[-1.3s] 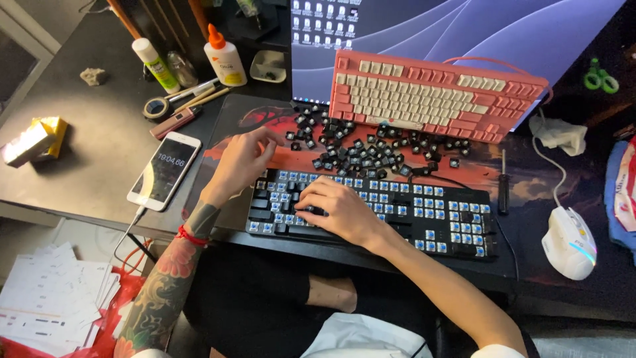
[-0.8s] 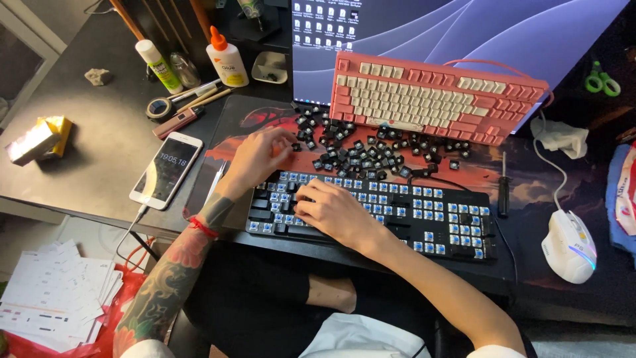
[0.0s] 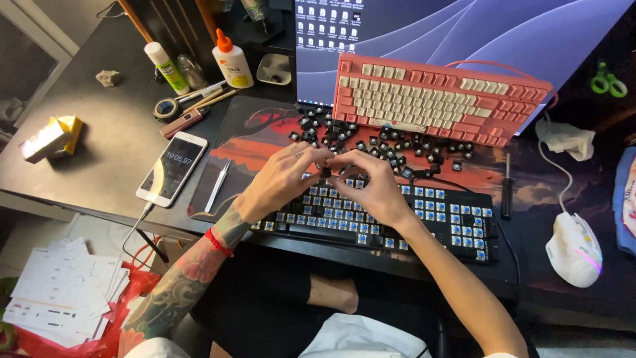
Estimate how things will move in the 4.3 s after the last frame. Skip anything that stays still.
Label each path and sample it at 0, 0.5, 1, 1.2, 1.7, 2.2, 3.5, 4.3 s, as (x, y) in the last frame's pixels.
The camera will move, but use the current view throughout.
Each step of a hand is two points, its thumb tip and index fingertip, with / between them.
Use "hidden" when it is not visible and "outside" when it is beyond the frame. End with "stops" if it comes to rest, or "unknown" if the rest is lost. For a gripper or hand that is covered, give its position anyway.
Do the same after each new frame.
black keycap: (325, 171) (332, 173) (331, 176) (326, 182) (287, 200) hidden hidden hidden
black keycap: (294, 136) (294, 136) (294, 136) (294, 136) (294, 136) (294, 136) (336, 158) (315, 177)
left hand: (322, 170)/(331, 154) (302, 193)/(304, 145) (296, 215)/(298, 151) (297, 192)/(300, 153) (282, 154)/(287, 149) (278, 151)/(283, 147) (339, 170)/(343, 142) (287, 118)/(288, 118)
right hand: (327, 181)/(326, 163) (334, 179)/(333, 168) (333, 182)/(331, 168) (326, 184)/(325, 177) (284, 206)/(283, 194) (278, 209)/(279, 207) (348, 169)/(339, 150) (314, 184)/(315, 177)

